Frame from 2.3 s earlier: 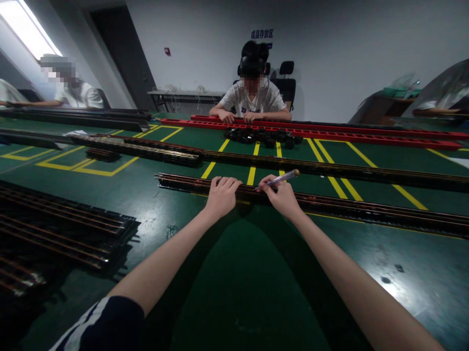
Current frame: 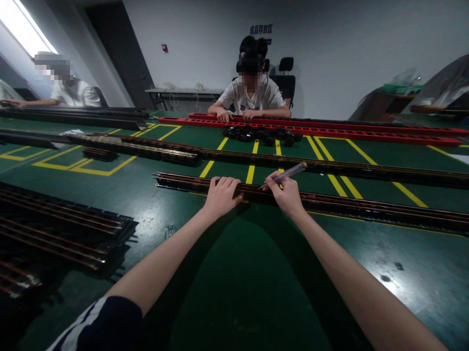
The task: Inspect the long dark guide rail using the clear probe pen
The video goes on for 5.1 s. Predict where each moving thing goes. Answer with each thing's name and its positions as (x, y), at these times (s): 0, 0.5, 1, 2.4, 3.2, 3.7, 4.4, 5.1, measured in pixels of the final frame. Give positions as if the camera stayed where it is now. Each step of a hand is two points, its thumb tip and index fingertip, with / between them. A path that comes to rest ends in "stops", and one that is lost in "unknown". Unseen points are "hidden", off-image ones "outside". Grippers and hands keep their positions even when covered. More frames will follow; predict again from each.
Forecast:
left hand: (242, 193)/(241, 184) (239, 192)/(242, 183) (238, 191)/(243, 184) (237, 191)/(243, 183) (232, 190)/(243, 184) (230, 189)/(242, 184) (243, 194)/(241, 184) (242, 193)/(241, 185)

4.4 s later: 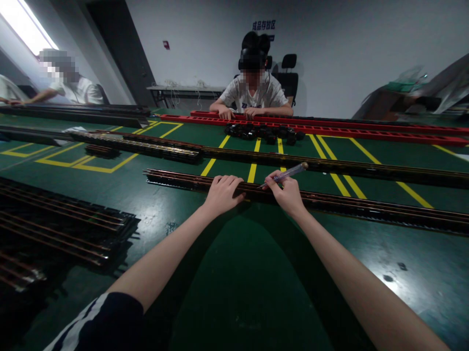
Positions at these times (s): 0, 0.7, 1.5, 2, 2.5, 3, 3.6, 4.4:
left hand: (244, 192)/(243, 182) (244, 191)/(242, 183) (240, 189)/(245, 183) (241, 190)/(245, 182) (240, 190)/(245, 183) (238, 190)/(245, 183) (233, 188)/(244, 183) (245, 192)/(244, 184)

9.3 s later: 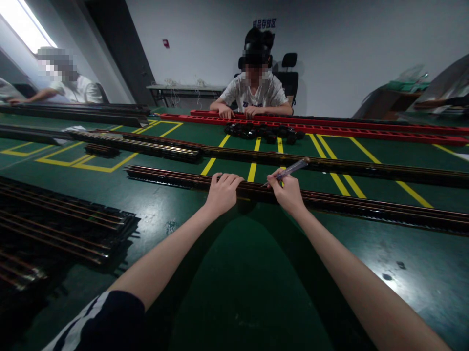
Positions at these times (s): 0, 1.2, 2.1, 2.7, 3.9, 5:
clear probe pen: (289, 171) (294, 172) (300, 178) (302, 182) (309, 183) (310, 182)
long dark guide rail: (300, 199) (305, 199) (315, 201) (309, 200) (303, 199) (300, 198)
left hand: (233, 187)/(243, 181) (245, 190)/(244, 180) (260, 195)/(258, 183) (260, 192)/(258, 184) (258, 190)/(259, 184) (253, 190)/(260, 183)
right hand: (267, 174)/(269, 183) (274, 173)/(274, 185) (276, 181)/(278, 189) (279, 183)/(280, 190) (286, 181)/(286, 192) (285, 182)/(287, 191)

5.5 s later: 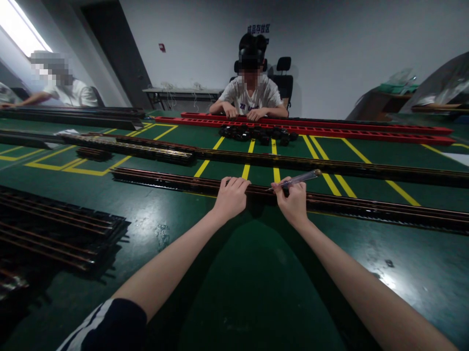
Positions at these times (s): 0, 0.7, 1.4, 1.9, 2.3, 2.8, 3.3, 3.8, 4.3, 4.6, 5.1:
left hand: (242, 191)/(251, 185) (244, 192)/(251, 185) (254, 196)/(252, 185) (256, 195)/(250, 186) (254, 195)/(250, 185) (254, 195)/(250, 185) (252, 193)/(253, 185) (247, 191)/(253, 183) (245, 193)/(254, 184) stops

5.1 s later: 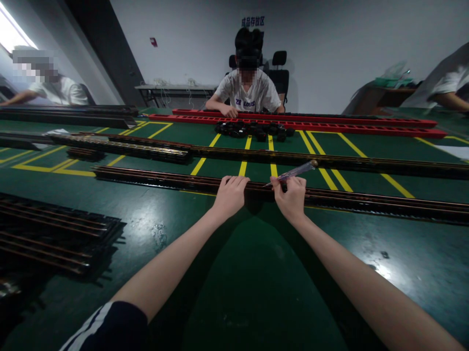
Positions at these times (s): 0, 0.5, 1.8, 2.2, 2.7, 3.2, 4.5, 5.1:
left hand: (240, 187)/(250, 181) (251, 191)/(250, 181) (250, 190)/(248, 181) (249, 189)/(249, 181) (246, 189)/(250, 181) (245, 190)/(250, 181) (242, 188)/(251, 180) (248, 191)/(252, 179)

